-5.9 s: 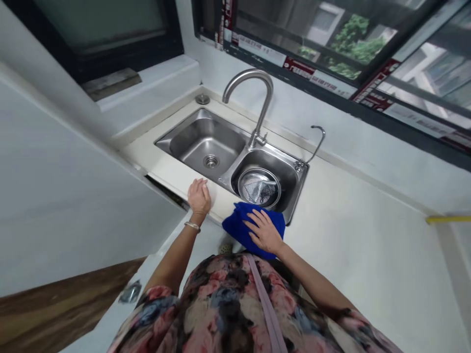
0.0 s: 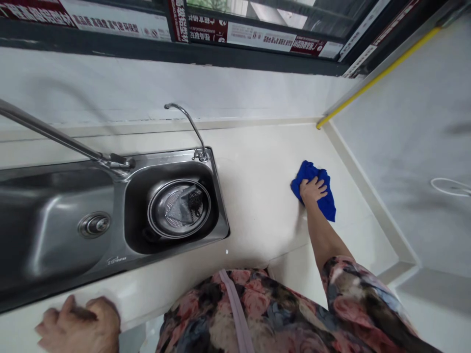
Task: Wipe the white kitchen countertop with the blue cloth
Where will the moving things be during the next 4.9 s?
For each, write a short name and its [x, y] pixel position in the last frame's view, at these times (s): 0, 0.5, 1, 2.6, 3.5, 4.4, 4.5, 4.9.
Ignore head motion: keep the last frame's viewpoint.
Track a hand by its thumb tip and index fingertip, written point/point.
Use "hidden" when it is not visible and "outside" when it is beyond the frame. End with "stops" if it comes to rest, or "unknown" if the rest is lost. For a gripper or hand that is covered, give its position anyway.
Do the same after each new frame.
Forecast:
blue cloth: [314, 189] [286, 182] [278, 192] [269, 164] [299, 193] [297, 204] [299, 203] [299, 200]
right hand: [307, 181]/[315, 177] [276, 178]/[281, 169] [267, 191]/[270, 179] [261, 163]/[261, 154] [289, 187]/[294, 179] [288, 197]/[295, 189] [288, 198]/[294, 190] [286, 194]/[293, 184]

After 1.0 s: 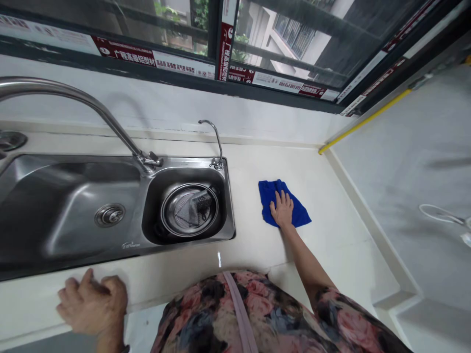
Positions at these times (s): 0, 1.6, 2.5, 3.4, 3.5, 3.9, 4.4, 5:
blue cloth: [282, 204] [275, 178] [302, 208] [300, 218] [302, 217] [301, 214] [292, 247] [274, 230]
right hand: [272, 201]/[275, 192] [268, 176]/[269, 169] [293, 201]/[297, 194] [291, 210]/[298, 204] [291, 211]/[298, 204] [289, 207]/[297, 199] [278, 243]/[284, 228] [260, 229]/[264, 214]

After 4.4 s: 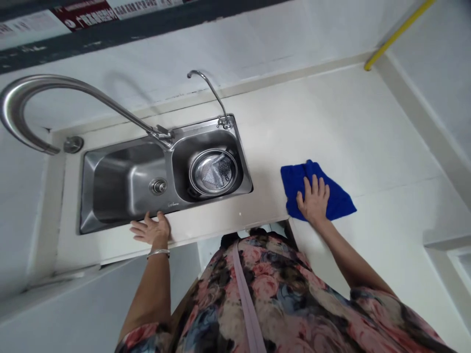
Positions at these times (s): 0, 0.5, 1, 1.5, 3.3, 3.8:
blue cloth: [315, 192] [293, 179] [282, 149] [275, 127] [264, 146] [252, 114]
right hand: [299, 191]/[305, 176] [277, 179]/[281, 165] [267, 150]/[272, 136] [258, 126]/[265, 115] [245, 150]/[244, 137] [238, 117]/[234, 108]

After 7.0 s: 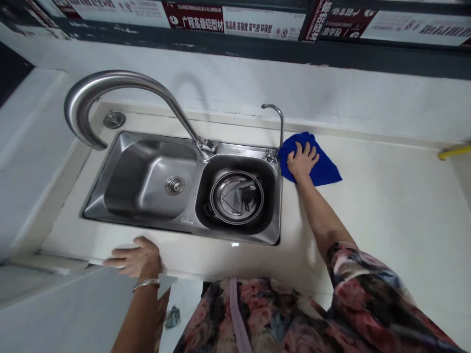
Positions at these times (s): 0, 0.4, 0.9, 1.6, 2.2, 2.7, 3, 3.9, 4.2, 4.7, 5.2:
blue cloth: [308, 160] [304, 152] [301, 178] [298, 242] [300, 178] [311, 151] [334, 165] [319, 254] [289, 255] [228, 254] [190, 248]
right hand: [292, 153]/[297, 143] [290, 145]/[294, 136] [287, 178]/[282, 169] [286, 246]/[275, 235] [288, 177]/[283, 169] [297, 149]/[296, 138] [324, 161]/[328, 151] [301, 248]/[307, 232] [273, 264]/[264, 246] [220, 272]/[205, 257] [177, 262]/[165, 249]

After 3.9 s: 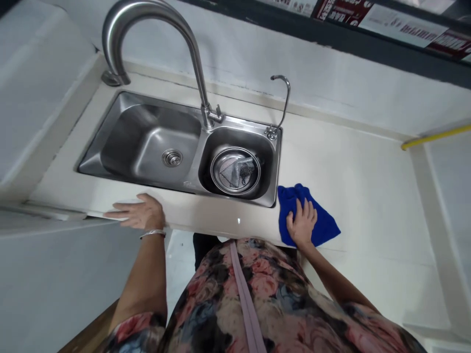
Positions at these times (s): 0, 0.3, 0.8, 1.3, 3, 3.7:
blue cloth: [305, 216] [280, 217] [227, 215] [190, 209] [364, 213] [345, 185]
right hand: [290, 212]/[297, 199] [265, 225]/[258, 210] [218, 229]/[205, 217] [177, 219]/[165, 207] [353, 209]/[355, 197] [332, 177]/[343, 170]

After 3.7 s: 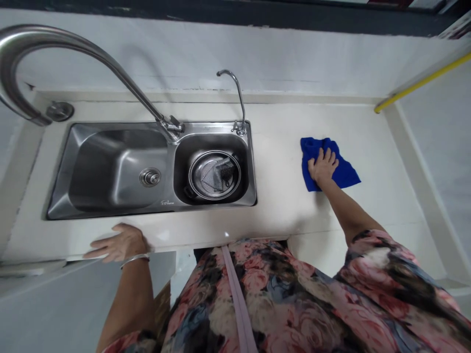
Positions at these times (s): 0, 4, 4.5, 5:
blue cloth: [326, 165] [272, 157] [277, 195] [299, 160]
right hand: [312, 159]/[322, 149] [254, 158]/[252, 144] [263, 199]/[257, 186] [287, 157]/[288, 147]

